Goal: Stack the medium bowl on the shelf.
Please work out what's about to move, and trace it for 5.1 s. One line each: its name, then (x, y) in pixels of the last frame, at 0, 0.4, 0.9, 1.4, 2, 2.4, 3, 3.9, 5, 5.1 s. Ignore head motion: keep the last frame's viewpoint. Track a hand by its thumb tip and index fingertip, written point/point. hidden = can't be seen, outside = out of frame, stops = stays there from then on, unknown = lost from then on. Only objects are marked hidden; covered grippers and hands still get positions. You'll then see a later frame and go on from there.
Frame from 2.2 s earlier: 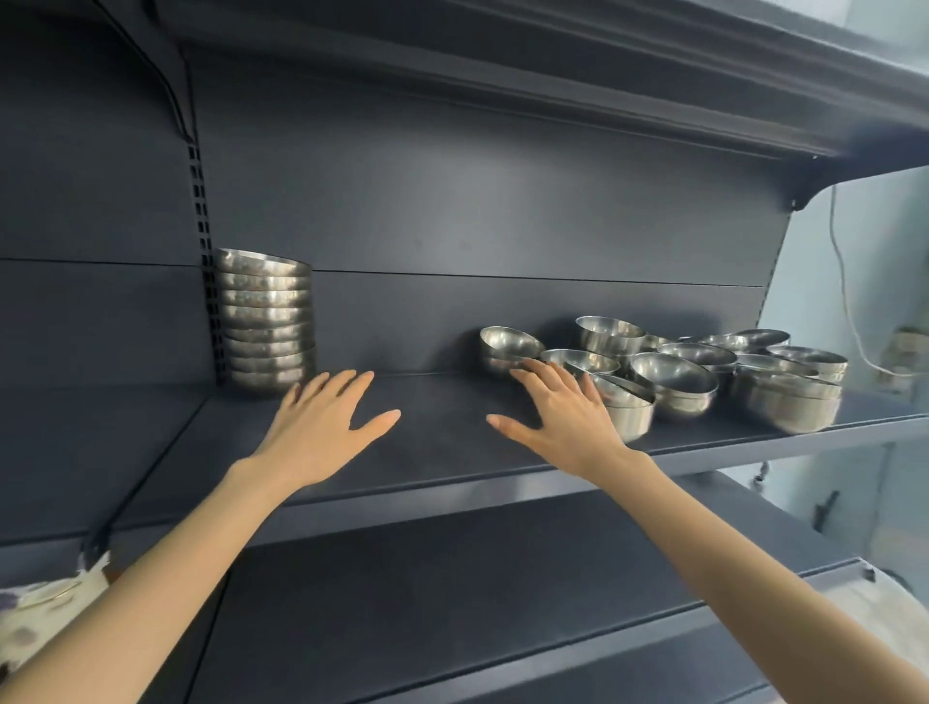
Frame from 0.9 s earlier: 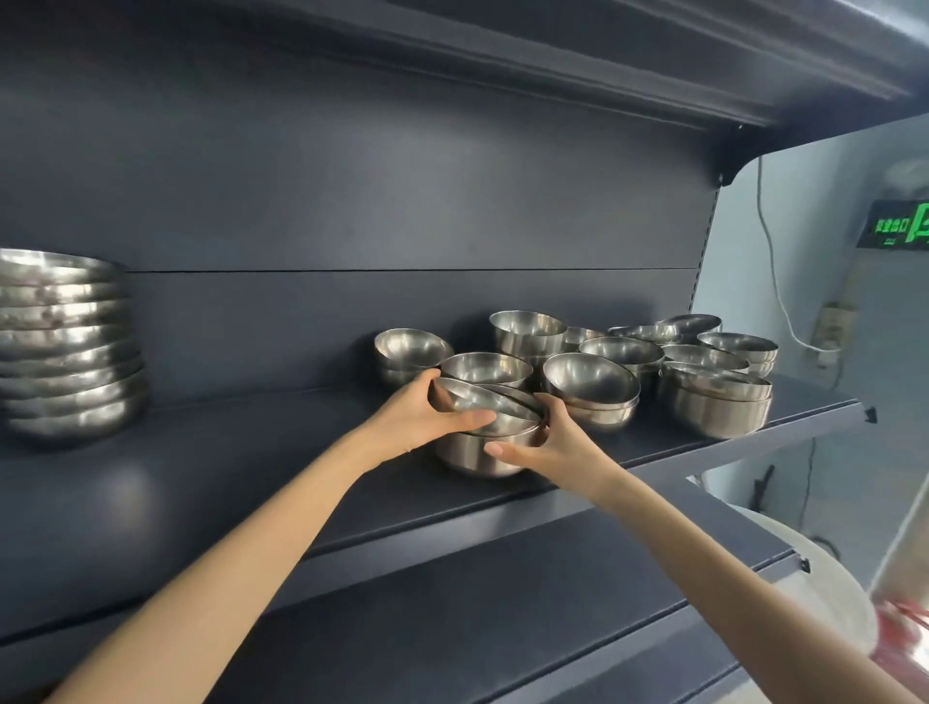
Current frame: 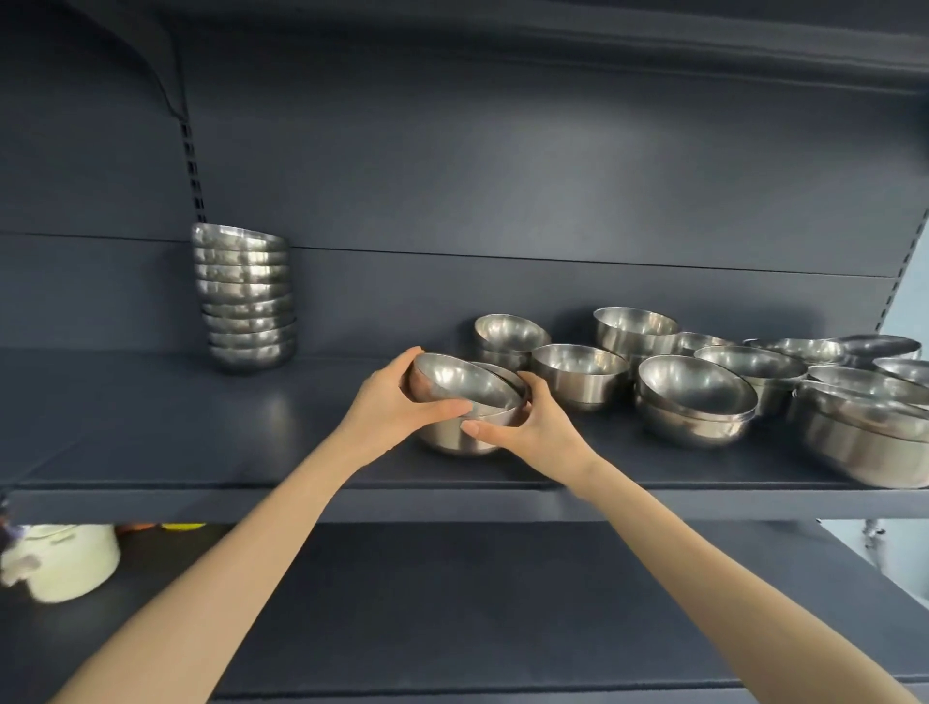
round steel bowl: (462, 385) (377, 353) (279, 320) (253, 317) (251, 299) (214, 234) (235, 216) (233, 224) stops
straight-sided steel bowl: (470, 428) (410, 407) (392, 366) stops
left hand: (476, 408)/(433, 354) (380, 367)/(358, 340) (281, 323)/(269, 296) (249, 319)/(240, 289) (246, 316)/(220, 266) (191, 242)/(170, 192) (215, 208)/(211, 190) (211, 229)/(221, 228) (228, 360)/(226, 325) (233, 363)/(234, 328)
right hand: (465, 425)/(512, 369) (403, 409)/(446, 363) (363, 373)/(429, 347) (359, 360)/(438, 346) (261, 320)/(316, 279) (234, 262)/(278, 225) (234, 216)/(288, 210) (231, 234)/(292, 219) (346, 372)/(387, 334) (351, 381)/(395, 341)

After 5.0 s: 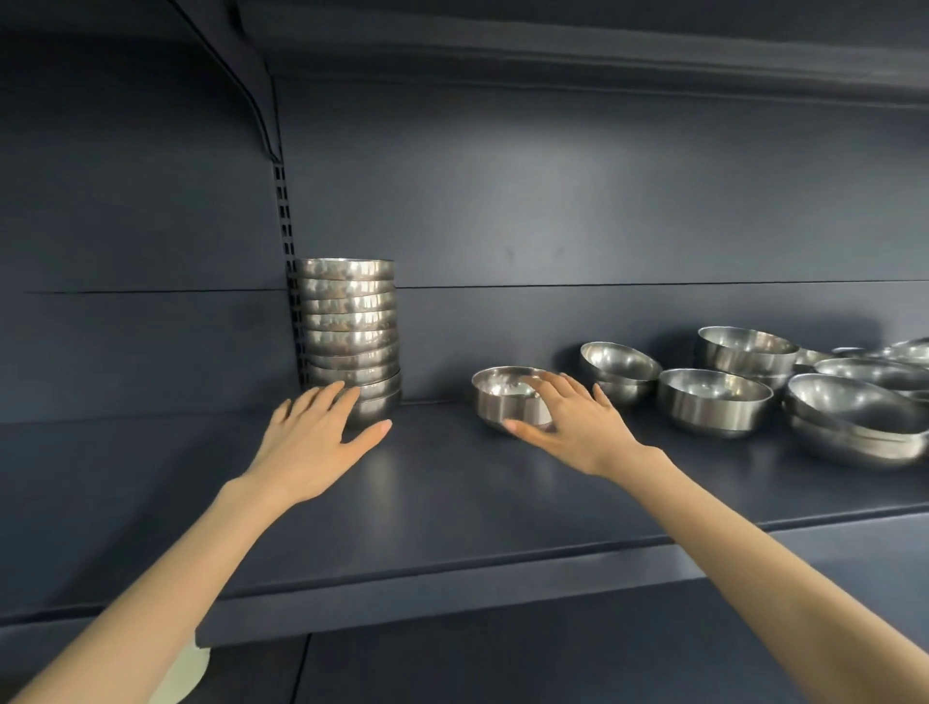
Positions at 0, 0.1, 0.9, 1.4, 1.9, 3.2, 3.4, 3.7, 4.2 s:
straight-sided steel bowl: (509, 396) (509, 396) (509, 396) (509, 396) (509, 396) (509, 396) (509, 396) (509, 396) (515, 416)
straight-sided steel bowl: (714, 402) (714, 402) (714, 402) (668, 408) (662, 424) (535, 332) (518, 348) (514, 366) (515, 370)
left hand: (384, 421)/(357, 380) (394, 424)/(369, 383) (628, 412)/(597, 370) (691, 407)/(642, 365) (696, 434)/(614, 384) (548, 336)/(528, 303) (523, 349)/(509, 324) (514, 367)/(501, 345) (511, 376)/(493, 350)
right hand: (506, 421)/(526, 375) (513, 430)/(535, 381) (689, 417)/(713, 376) (701, 422)/(707, 416) (718, 435)/(714, 391) (561, 337)/(571, 308) (536, 347)/(548, 326) (529, 367)/(543, 345) (529, 380)/(540, 351)

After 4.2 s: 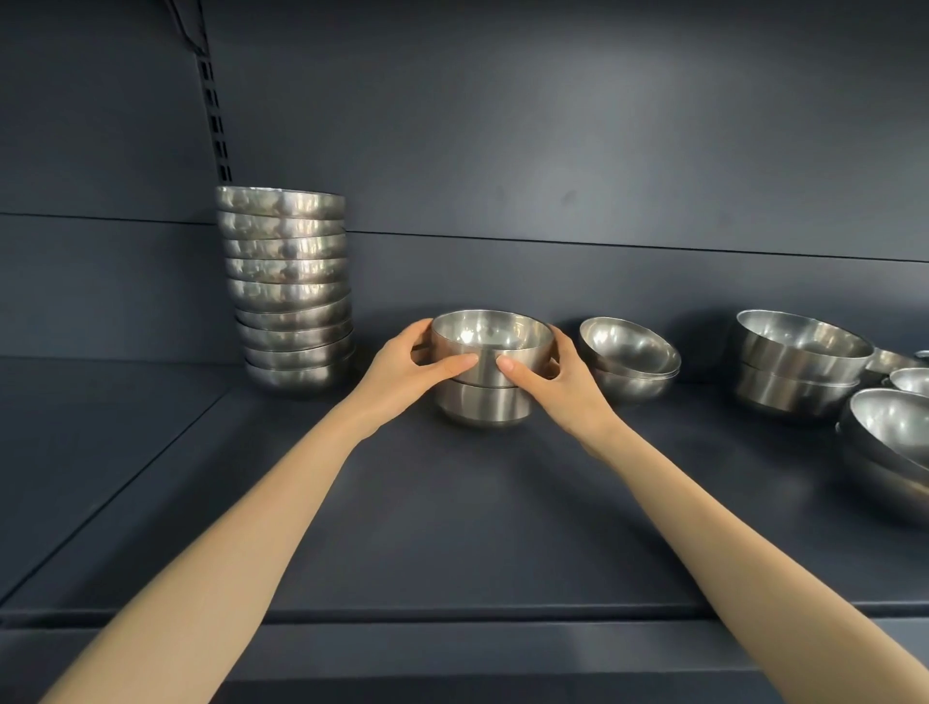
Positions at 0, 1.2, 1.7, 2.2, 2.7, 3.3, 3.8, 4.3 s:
straight-sided steel bowl: (485, 402) (480, 380) stops
straight-sided steel bowl: (491, 347) (482, 331) stops
left hand: (473, 356)/(459, 321) (466, 356)/(441, 312) (451, 379)/(421, 332) (494, 418)/(478, 362) (617, 377)/(595, 333) (615, 362)/(590, 336) (625, 368)/(596, 337) (640, 362)/(617, 345)
right hand: (499, 363)/(523, 325) (482, 364)/(517, 327) (495, 386)/(528, 342) (569, 431)/(606, 371) (638, 399)/(679, 345) (634, 375)/(654, 349) (642, 375)/(669, 344) (653, 368)/(679, 346)

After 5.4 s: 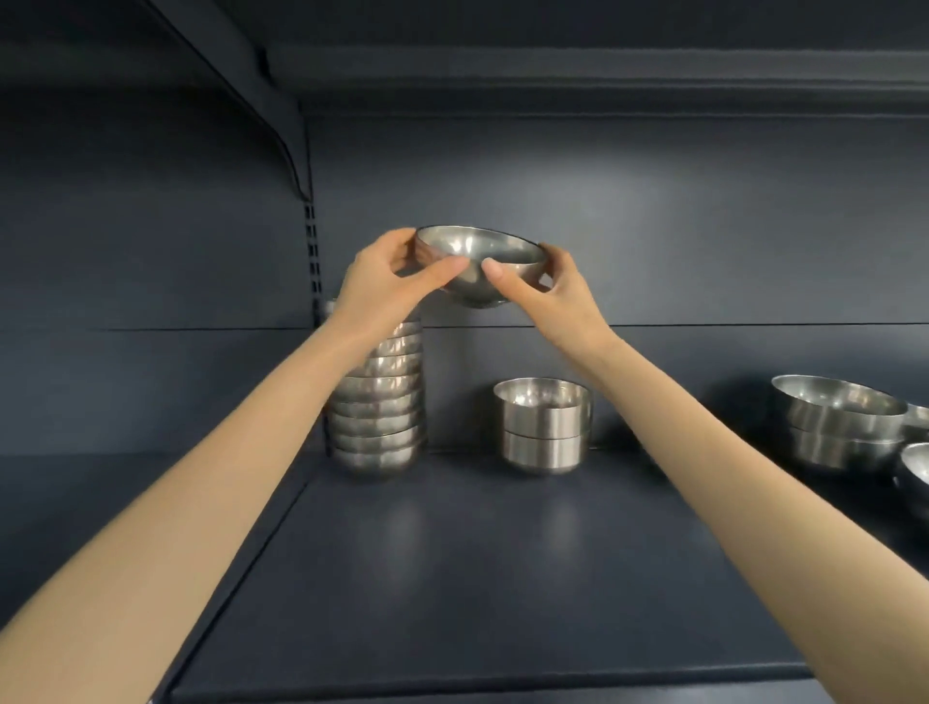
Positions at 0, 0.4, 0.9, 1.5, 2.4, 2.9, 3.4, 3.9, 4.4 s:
round steel bowl: (480, 264) (382, 262) (373, 287) stops
left hand: (463, 262)/(446, 239) (361, 249)/(350, 241) (354, 280)/(344, 277) (356, 288)/(349, 292) (358, 288)/(353, 293) (353, 323)/(322, 287) (465, 420)/(427, 359) (688, 439)/(665, 398) (696, 452)/(651, 447)
right hand: (487, 268)/(521, 247) (382, 251)/(422, 244) (365, 281)/(406, 280) (370, 287)/(408, 287) (366, 312)/(411, 298) (421, 340)/(457, 291) (546, 418)/(562, 352) (712, 463)/(746, 411) (718, 466)/(743, 433)

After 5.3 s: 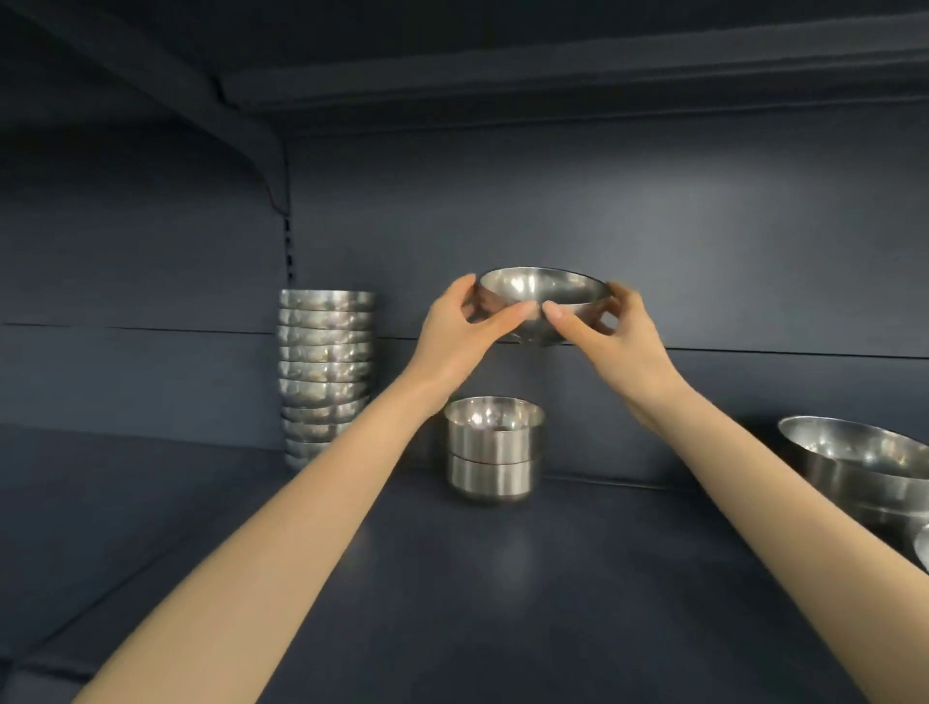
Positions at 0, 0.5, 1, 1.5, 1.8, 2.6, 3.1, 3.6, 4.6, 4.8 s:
round steel bowl: (543, 302) (348, 235) (326, 278) (325, 284) stops
round steel bowl: outside outside outside outside outside outside outside outside (831, 525) (746, 507)
round steel bowl: outside outside outside outside outside outside outside outside (876, 618) (784, 594)
left hand: (530, 309)/(501, 295) (325, 224)/(319, 223) (306, 271)/(307, 273) (299, 277)/(310, 280) (297, 285)/(306, 281) (282, 437)/(273, 390) (348, 524)/(333, 456) (645, 565)/(613, 481) outside/(864, 549) (885, 624)/(752, 520)
right hand: (551, 310)/(586, 285) (329, 220)/(386, 229) (307, 264)/(365, 268) (317, 287)/(373, 291) (315, 294)/(373, 294) (360, 459)/(413, 404) (475, 562)/(524, 482) (840, 613)/(909, 540) outside (841, 627)/(889, 551)

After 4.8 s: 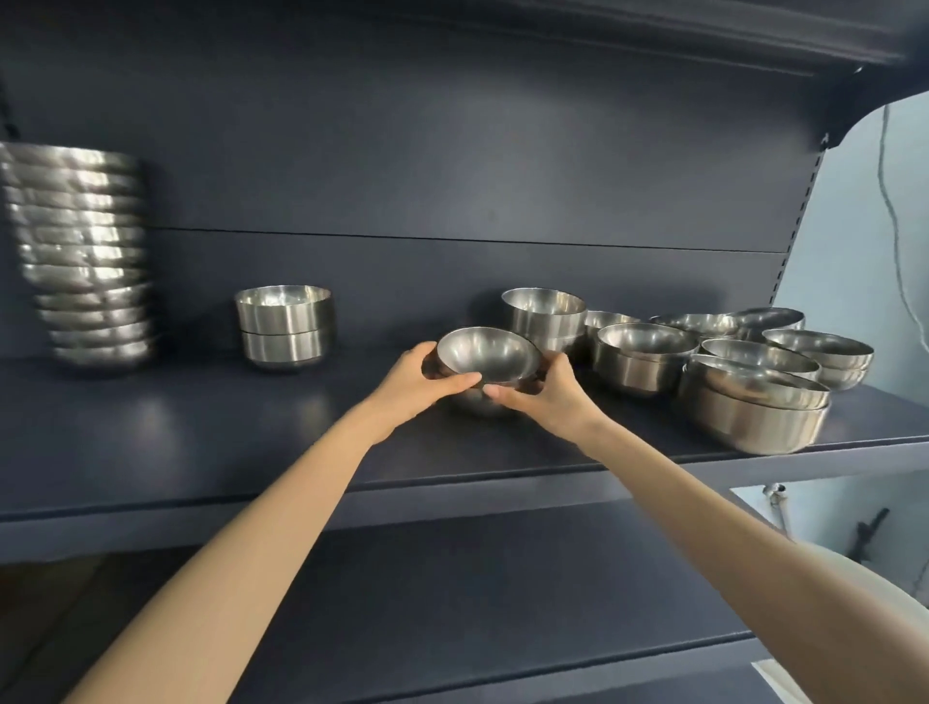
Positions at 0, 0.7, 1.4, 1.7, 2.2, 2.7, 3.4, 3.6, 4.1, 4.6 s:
round steel bowl: (488, 356) (397, 355) (407, 361) (404, 361) (400, 360) (391, 335) (233, 155) (176, 117) (179, 157) (191, 168)
round steel bowl: (488, 398) (383, 395) (378, 400) (373, 393) stops
left hand: (487, 376)/(454, 345) (330, 371)/(319, 340) (335, 368)/(327, 336) (337, 370)/(321, 333) (338, 361)/(326, 333) (327, 340)/(320, 311) (135, 116)/(124, 123) (53, 64)/(20, 49) (18, 105)/(15, 100) (3, 113)/(37, 130)
right hand: (485, 392)/(530, 355) (340, 383)/(397, 351) (343, 392)/(393, 348) (348, 390)/(391, 348) (347, 372)/(384, 341) (338, 342)/(378, 308) (146, 116)/(218, 120) (68, 59)/(152, 80) (14, 99)/(108, 123) (46, 138)/(104, 150)

